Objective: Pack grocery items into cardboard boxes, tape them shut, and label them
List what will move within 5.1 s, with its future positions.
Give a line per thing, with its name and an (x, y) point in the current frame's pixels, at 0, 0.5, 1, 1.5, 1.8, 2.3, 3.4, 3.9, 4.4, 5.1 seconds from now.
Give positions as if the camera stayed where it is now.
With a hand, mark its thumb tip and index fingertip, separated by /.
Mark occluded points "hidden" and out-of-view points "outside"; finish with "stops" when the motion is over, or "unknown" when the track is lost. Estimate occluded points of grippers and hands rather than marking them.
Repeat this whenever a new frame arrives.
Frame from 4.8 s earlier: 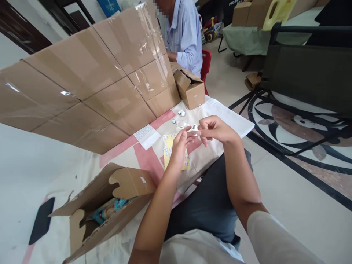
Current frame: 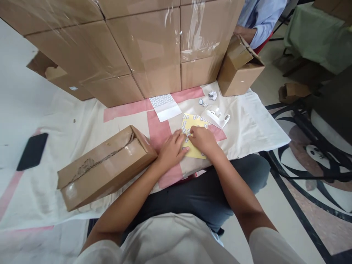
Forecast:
small white label sticker: hidden hidden hidden hidden hidden hidden (189, 137) (190, 130) (157, 159) (133, 158)
left hand: (189, 148)/(188, 138) (188, 148)/(186, 134) (187, 147)/(185, 135) (189, 151)/(190, 139) (189, 151)/(190, 141) (189, 151)/(191, 142) (189, 151)/(191, 142) (186, 154)/(190, 150) (113, 163)/(113, 141) (117, 167)/(115, 145)
right hand: (191, 135)/(191, 133) (192, 134)/(190, 134) (193, 133)/(190, 135) (194, 134)/(191, 137) (194, 135)/(191, 137) (194, 135)/(191, 138) (192, 136)/(190, 140) (193, 129)/(191, 130) (155, 157)/(159, 156) (131, 161)/(137, 155)

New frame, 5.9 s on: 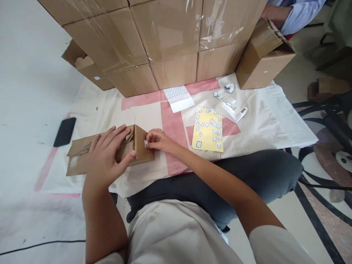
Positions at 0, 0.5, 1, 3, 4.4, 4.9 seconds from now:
long brown cardboard box with torn flaps: (114, 150) (114, 150) (112, 150) (266, 68) (267, 71) (267, 71)
long brown cardboard box with perforated flap: (87, 67) (87, 67) (87, 67) (87, 67) (129, 108) (154, 113)
small white label sticker: (146, 144) (147, 144) (146, 143) hidden hidden (279, 86)
left hand: (134, 149)/(132, 129) (134, 149)/(131, 129) (135, 150)/(131, 130) (102, 122)/(103, 116) unknown
right hand: (144, 147)/(149, 141) (144, 145)/(142, 131) (144, 146)/(142, 133) (238, 79)/(288, 52) (151, 120)/(154, 125) (163, 136)/(174, 138)

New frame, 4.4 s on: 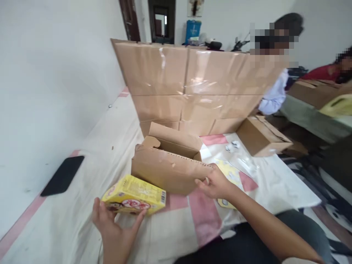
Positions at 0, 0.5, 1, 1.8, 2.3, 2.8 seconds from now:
long brown cardboard box with perforated flap: (171, 163) (204, 175) (201, 201) (189, 216) (184, 218) (184, 210)
yellow snack box: hidden (144, 200) (122, 201) (162, 183) (168, 184) (168, 183)
right hand: (196, 180)/(199, 185) (213, 201)/(213, 199) (216, 217)/(214, 210) (209, 214)/(199, 208) (206, 213)/(203, 202) (207, 210)/(203, 198)

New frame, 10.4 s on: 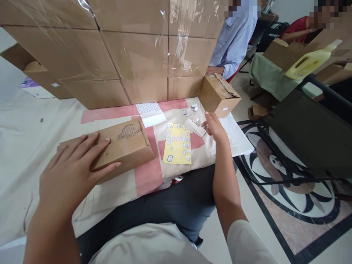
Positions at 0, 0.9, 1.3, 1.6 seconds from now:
long brown cardboard box with perforated flap: (107, 153) (108, 150) (101, 157) (101, 157)
white tape dispenser: (196, 126) (196, 126) (196, 126) (205, 127)
left hand: (114, 161)/(108, 138) (117, 159)/(109, 134) (196, 160)/(200, 139) (210, 134)/(207, 112)
right hand: (204, 110)/(204, 114) (203, 124)/(209, 120) (205, 121)/(209, 120) (205, 127)/(209, 121)

